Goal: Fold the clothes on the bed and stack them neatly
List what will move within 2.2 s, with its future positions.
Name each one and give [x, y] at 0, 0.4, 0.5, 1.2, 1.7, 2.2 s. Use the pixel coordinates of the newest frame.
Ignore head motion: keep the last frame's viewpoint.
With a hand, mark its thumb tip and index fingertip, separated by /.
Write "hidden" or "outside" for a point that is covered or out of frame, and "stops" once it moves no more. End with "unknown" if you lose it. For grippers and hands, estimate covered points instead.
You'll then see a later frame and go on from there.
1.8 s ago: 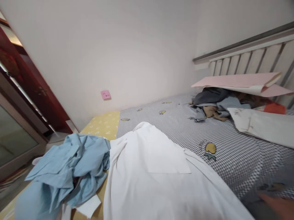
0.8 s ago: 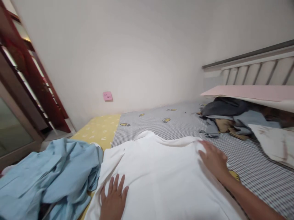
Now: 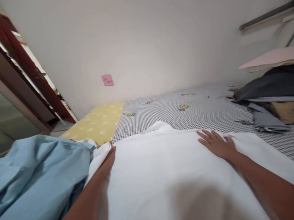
white T-shirt: [168, 177] [173, 172] [167, 180] [167, 180] [167, 180] hidden
left hand: [116, 146]/[114, 141] [124, 140]/[122, 136] [136, 145]/[136, 136] [129, 184]/[134, 169] unknown
right hand: [201, 139]/[198, 132] [198, 136]/[198, 127] [186, 140]/[181, 129] [183, 167]/[178, 152] unknown

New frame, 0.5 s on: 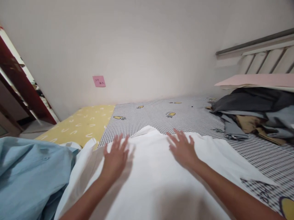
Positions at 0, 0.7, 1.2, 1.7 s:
left hand: [124, 150]/[125, 140] [113, 192]/[120, 176] unknown
right hand: [172, 145]/[168, 134] [168, 172]/[164, 157] unknown

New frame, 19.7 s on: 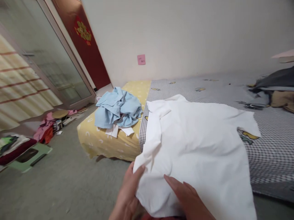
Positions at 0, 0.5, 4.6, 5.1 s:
white T-shirt: [193, 150] [192, 151] [196, 138] [200, 145]
left hand: [147, 166]/[143, 162] [137, 183]/[131, 186] unknown

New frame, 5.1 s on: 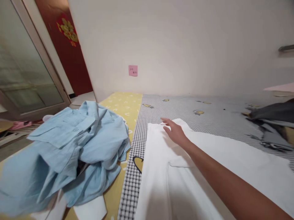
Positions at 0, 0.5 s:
right hand: [164, 127]/[161, 119] outside

